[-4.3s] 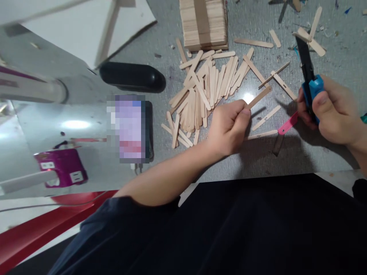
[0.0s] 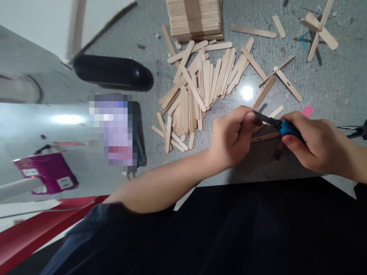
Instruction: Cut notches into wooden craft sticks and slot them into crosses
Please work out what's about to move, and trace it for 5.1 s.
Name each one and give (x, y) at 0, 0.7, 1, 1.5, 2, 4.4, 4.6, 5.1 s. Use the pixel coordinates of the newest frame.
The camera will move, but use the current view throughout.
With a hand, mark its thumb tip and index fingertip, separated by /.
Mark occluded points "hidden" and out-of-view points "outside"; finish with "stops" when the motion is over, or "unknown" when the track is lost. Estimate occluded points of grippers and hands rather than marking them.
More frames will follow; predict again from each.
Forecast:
blue and black utility knife: (286, 128) (287, 130) (285, 129) (283, 131) (282, 131) (308, 109) (312, 108) (310, 100)
plain wooden craft stick: (261, 97) (265, 101) (264, 98) (261, 99) (261, 100) (260, 158) stops
left hand: (257, 113)/(258, 129) (256, 116)/(260, 127) (254, 114)/(257, 123) (253, 116)/(255, 125) (251, 119)/(254, 125) unknown
right hand: (281, 139)/(283, 133) (282, 139)/(285, 137) (280, 139)/(290, 142) (277, 140)/(284, 143) (275, 141)/(283, 143) (293, 119)/(290, 116) (295, 115)/(294, 112) unknown

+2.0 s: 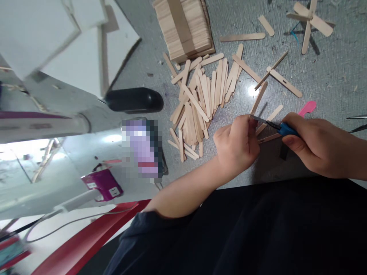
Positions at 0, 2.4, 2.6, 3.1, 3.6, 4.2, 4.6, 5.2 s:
blue and black utility knife: (285, 129) (308, 105) (311, 104) (310, 94) (310, 87) (296, 119) (292, 146) (287, 147)
plain wooden craft stick: (258, 102) (266, 158) (266, 158) (266, 158) (266, 158) (253, 140) stops
pink folding knife: (298, 117) (298, 117) (298, 117) (298, 117) (297, 113) (305, 97) (297, 104) (297, 104)
notched wooden craft stick: (270, 119) (270, 119) (270, 119) (270, 119) (270, 119) (267, 108) stops
notched wooden craft stick: (268, 138) (268, 138) (268, 138) (268, 138) (268, 138) (251, 114) stops
right hand: (278, 140)/(288, 141) (292, 118)/(291, 114) (293, 113)/(295, 109) unknown

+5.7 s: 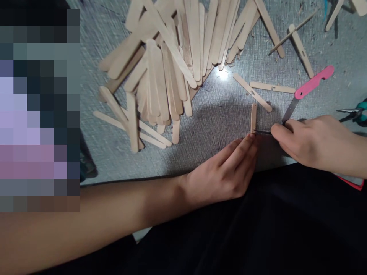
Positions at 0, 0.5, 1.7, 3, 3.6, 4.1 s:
plain wooden craft stick: (253, 125) (253, 132) (253, 136) stops
left hand: (251, 165)/(257, 151) (244, 169)/(262, 140) (245, 170)/(267, 136) (239, 163)/(265, 140) (242, 168)/(265, 141) (239, 172)/(271, 143)
right hand: (289, 136)/(276, 134) (292, 130)/(279, 131) (305, 128)/(284, 130) (309, 132)/(298, 140) (317, 130)/(296, 136) (280, 141)/(280, 138)

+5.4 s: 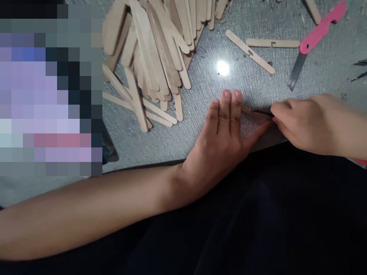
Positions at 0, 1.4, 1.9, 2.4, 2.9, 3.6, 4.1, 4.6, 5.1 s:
blue and black utility knife: (279, 117) (276, 120) (281, 120) (285, 120) (289, 121) (292, 109) (286, 96) (300, 117) (283, 122)
plain wooden craft stick: (253, 115) (253, 122) (256, 125) (259, 126) (261, 127) (253, 119) (259, 126) (260, 130) (256, 121)
left hand: (246, 137)/(273, 111) (255, 148)/(268, 115) (264, 155)/(272, 119) (261, 152)/(263, 121) (262, 157)/(267, 125) (238, 136)/(269, 120) (257, 150)/(258, 147) (265, 144)/(264, 106) (263, 137)/(255, 94)
right hand: (282, 120)/(282, 119) (308, 126)/(300, 135) unknown

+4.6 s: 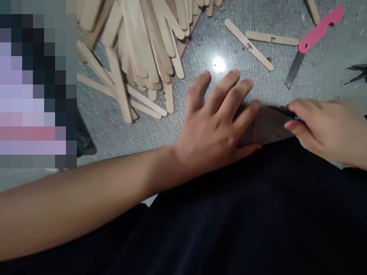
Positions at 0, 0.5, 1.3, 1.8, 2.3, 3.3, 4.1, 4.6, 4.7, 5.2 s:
blue and black utility knife: (295, 117) (278, 121) (276, 121) (277, 119) (279, 118) (284, 119) (280, 117) stops
plain wooden craft stick: (255, 128) (252, 118) (252, 120) (252, 119) (253, 124) (252, 120) stops
left hand: (260, 142)/(260, 103) (258, 135)/(252, 90) (259, 138)/(255, 93) (260, 134)/(257, 93) (262, 127)/(262, 96) (262, 139)/(252, 99) (264, 148)/(252, 97) (264, 148)/(254, 97) (264, 146)/(254, 96) (264, 146)/(256, 97)
right hand: (283, 119)/(285, 118) (283, 122)/(282, 126) (284, 122)/(281, 131) unknown

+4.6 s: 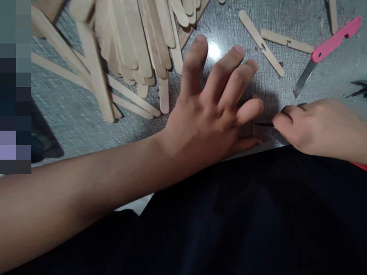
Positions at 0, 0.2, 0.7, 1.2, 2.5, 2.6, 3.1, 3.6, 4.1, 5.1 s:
blue and black utility knife: (281, 123) (281, 123) (280, 123) (281, 122) hidden hidden (285, 113) (295, 115) (297, 103) (283, 112)
plain wooden craft stick: (254, 127) (254, 127) (254, 126) hidden (254, 129) (258, 123) (262, 115) (270, 121) (266, 118) (267, 117)
left hand: (264, 155)/(261, 103) (264, 153)/(260, 102) (264, 152)/(263, 103) (267, 136)/(261, 113) (255, 131)/(262, 103) (253, 131)/(267, 99) (250, 118)/(267, 106) (258, 132)/(249, 121) (250, 137)/(280, 121) (259, 131)/(285, 112)
right hand: (292, 121)/(284, 125) (291, 121)/(283, 123) (296, 121)/(286, 124) (301, 126)/(292, 133) unknown

